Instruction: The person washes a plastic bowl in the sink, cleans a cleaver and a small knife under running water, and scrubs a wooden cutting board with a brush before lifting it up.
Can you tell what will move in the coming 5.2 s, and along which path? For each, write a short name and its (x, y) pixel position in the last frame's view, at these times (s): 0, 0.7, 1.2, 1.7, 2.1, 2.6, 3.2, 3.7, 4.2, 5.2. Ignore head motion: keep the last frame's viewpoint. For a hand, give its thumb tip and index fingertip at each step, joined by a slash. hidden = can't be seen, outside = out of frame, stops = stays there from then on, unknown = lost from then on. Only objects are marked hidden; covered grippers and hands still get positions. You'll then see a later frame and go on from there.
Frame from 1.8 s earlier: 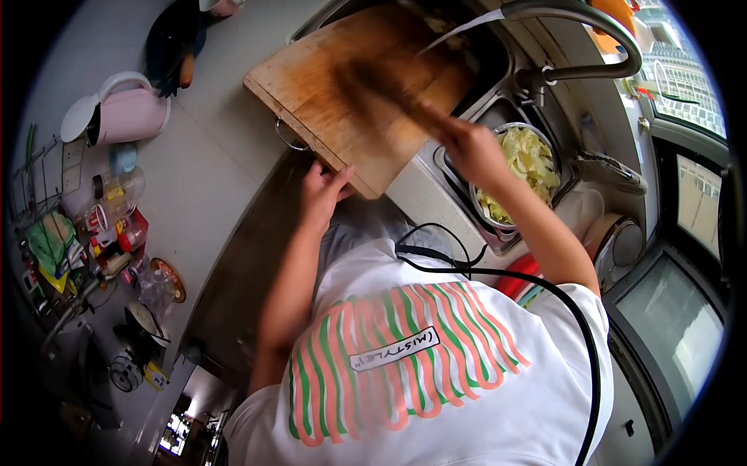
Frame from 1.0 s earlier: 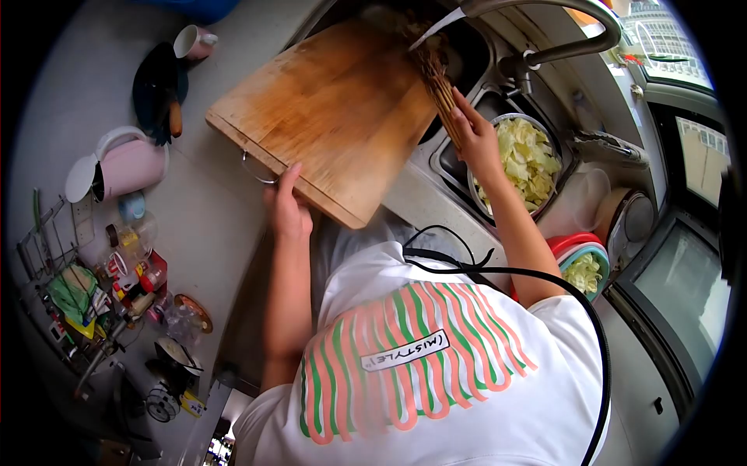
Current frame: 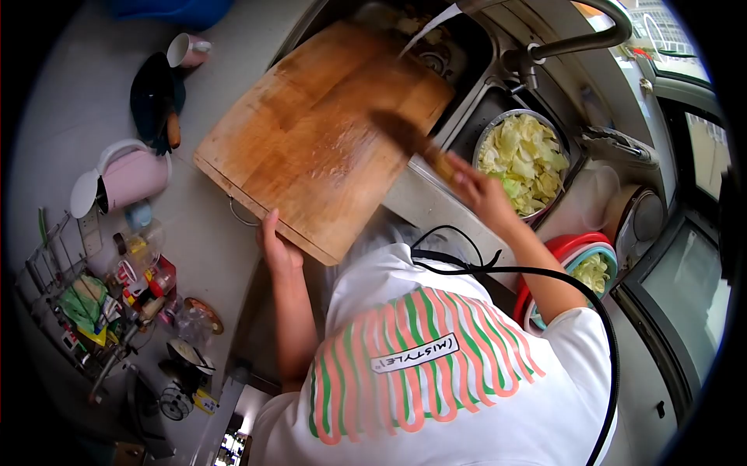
wooden cutting board: (324, 137) (311, 168) (303, 194) (290, 220) (275, 224) (275, 238) (272, 242) (269, 239) (267, 245) (261, 249)
straw scrubbing brush: (420, 146) (467, 31) (407, 172) (440, 124) (429, 99) (437, 117) (292, 256) (399, 105) (421, 76) (216, 238)
left hand: (272, 211)/(274, 194) (265, 248)/(264, 230) (258, 280)/(257, 261) (244, 308)/(247, 287) (233, 305)/(234, 286) (235, 306)/(233, 292) (226, 312)/(233, 292) (224, 312)/(229, 293) (226, 313)/(227, 297) (246, 308)/(235, 294)
right hand: (459, 176)/(454, 157) (474, 51)/(484, 33) (458, 214)/(451, 182) (477, 166)/(474, 133) (462, 147)/(451, 120) (464, 139)/(452, 117) (371, 282)/(342, 259) (439, 147)/(426, 118) (454, 116)/(444, 88) (293, 236)/(252, 229)

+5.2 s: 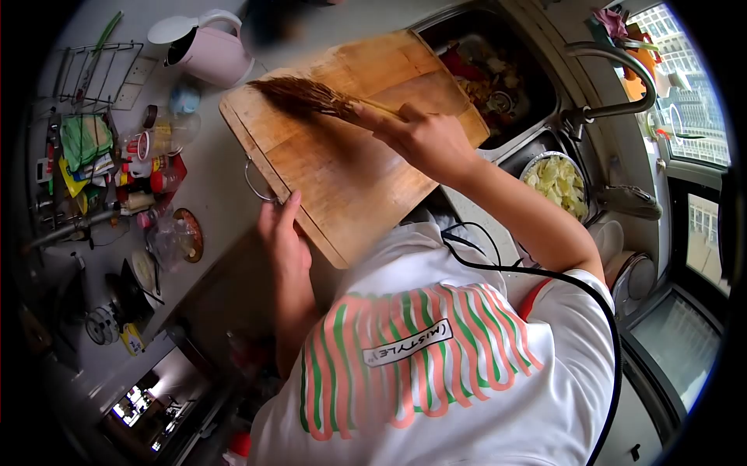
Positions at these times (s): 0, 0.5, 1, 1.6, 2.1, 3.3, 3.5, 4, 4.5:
wooden cutting board: (350, 142) (350, 136) (354, 140) (374, 138) (378, 136) (386, 131) (382, 132) (380, 134) (388, 127)
straw scrubbing brush: (327, 100) (360, 93) (421, 94) (414, 181) (513, 134) (440, 110) (480, 74) (456, 53) (483, 87)
left hand: (296, 193)/(287, 178) (293, 193)/(284, 176) (287, 180)/(292, 175) (296, 175)/(301, 167) (295, 175)/(300, 167) (299, 180)/(307, 175) (298, 182)/(306, 176) (301, 186)/(306, 179) (311, 182)/(318, 178)
right hand: (400, 135)/(369, 109) (421, 129)/(391, 100) (466, 146)/(451, 117) (470, 207)/(450, 186) (528, 170)/(524, 149) (469, 140)/(469, 133) (512, 112)/(499, 90) (493, 100)/(494, 70) (532, 160)/(492, 156)

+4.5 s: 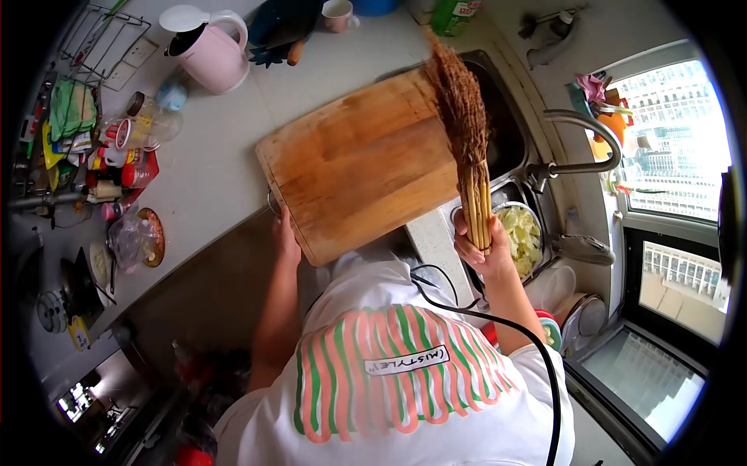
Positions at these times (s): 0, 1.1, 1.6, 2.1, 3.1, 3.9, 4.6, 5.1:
wooden cutting board: (364, 163) (218, 196) (231, 170) (328, 108) (384, 110) (372, 106) (387, 101) (419, 105)
straw scrubbing brush: (467, 146) (471, 179) (465, 153) (325, 126) (375, 110) (452, 82) (403, 14) (362, 85)
left hand: (284, 206)/(290, 203) (131, 276)/(116, 286) (117, 221)/(93, 224) (210, 25)/(154, 14) (253, 14)/outside (249, 31)/outside (265, 29)/outside unknown
right hand: (500, 215)/(464, 207) (480, 215)/(486, 196) (465, 205)/(476, 185) (378, 220)/(378, 162) (406, 209)/(414, 164) (449, 138)/(460, 111) (416, 139)/(445, 87) (407, 184)/(411, 144)

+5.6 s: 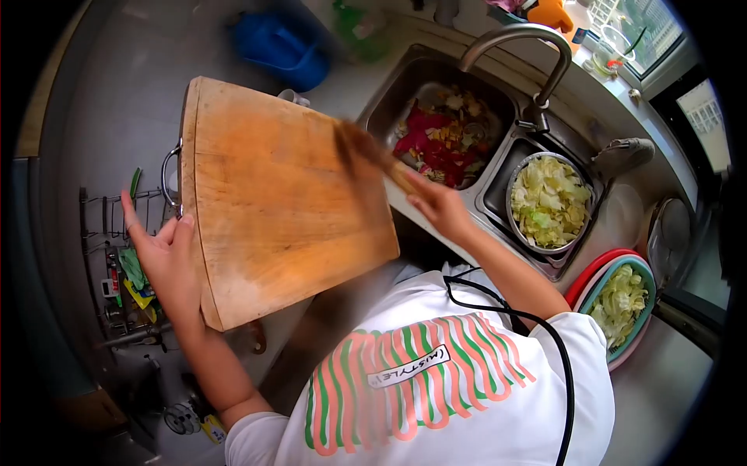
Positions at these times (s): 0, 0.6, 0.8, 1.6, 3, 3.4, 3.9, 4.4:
wooden cutting board: (289, 200) (288, 223) (287, 228) (291, 221) (273, 216) (261, 212) (246, 188) (249, 178)
straw scrubbing brush: (379, 157) (411, 146) (437, 134) (423, 146) (465, 126) (450, 136) (387, 59) (368, 23)
left hand: (184, 213)/(130, 192) (176, 250)/(139, 228) (179, 263)/(141, 245) (182, 250)/(142, 230) (180, 246)/(141, 225) (181, 247)/(141, 228) (178, 246)/(137, 228) (179, 241)/(144, 229)
right hand: (412, 200)/(410, 172) (427, 163)/(419, 147) (435, 149)/(437, 142) (446, 163)/(430, 146) (492, 143)/(500, 127) (447, 102)/(457, 102) outside/(363, 2) outside

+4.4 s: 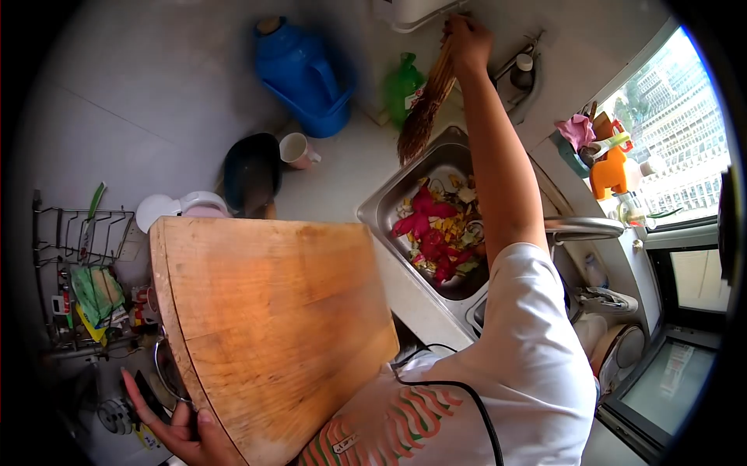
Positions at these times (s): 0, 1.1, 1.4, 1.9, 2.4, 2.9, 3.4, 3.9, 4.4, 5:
wooden cutting board: (278, 326) (301, 379) (335, 413) (379, 426) (407, 389) outside hidden hidden (697, 263) (691, 291)
straw scrubbing brush: (430, 99) (460, 80) stops
left hand: (202, 413)/(138, 377) (234, 433)/(143, 399) (273, 461)/(183, 432) (316, 443)/(208, 349) (238, 296)/(181, 200) unknown
right hand: (455, 15)/(445, 23) (387, 207)/(392, 171) (370, 355)/(364, 287) (331, 451)/outside (436, 450)/(464, 426) unknown

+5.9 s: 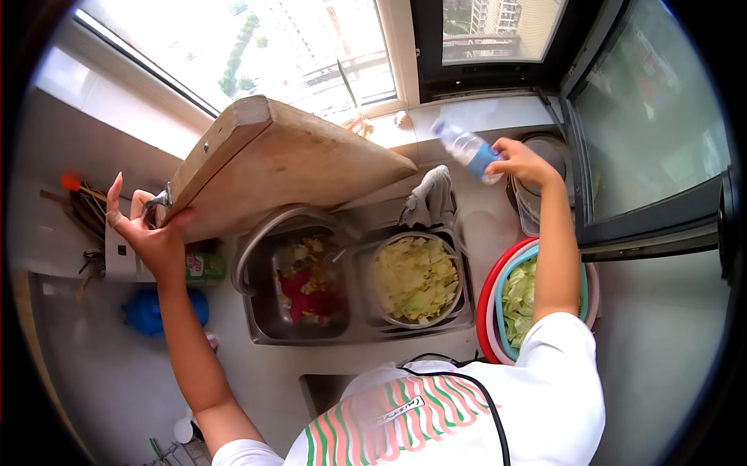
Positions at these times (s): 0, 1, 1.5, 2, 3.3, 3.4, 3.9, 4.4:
wooden cutting board: (280, 163) (264, 189) (311, 168) (359, 149) (383, 147) (391, 153) (400, 161) (427, 202)
small plastic bottle with blue label: (469, 151) (454, 90) stops
left hand: (197, 202)/(120, 177) (220, 189)/(140, 177) unknown
right hand: (488, 170)/(489, 155) (361, 137)/(365, 105) unknown

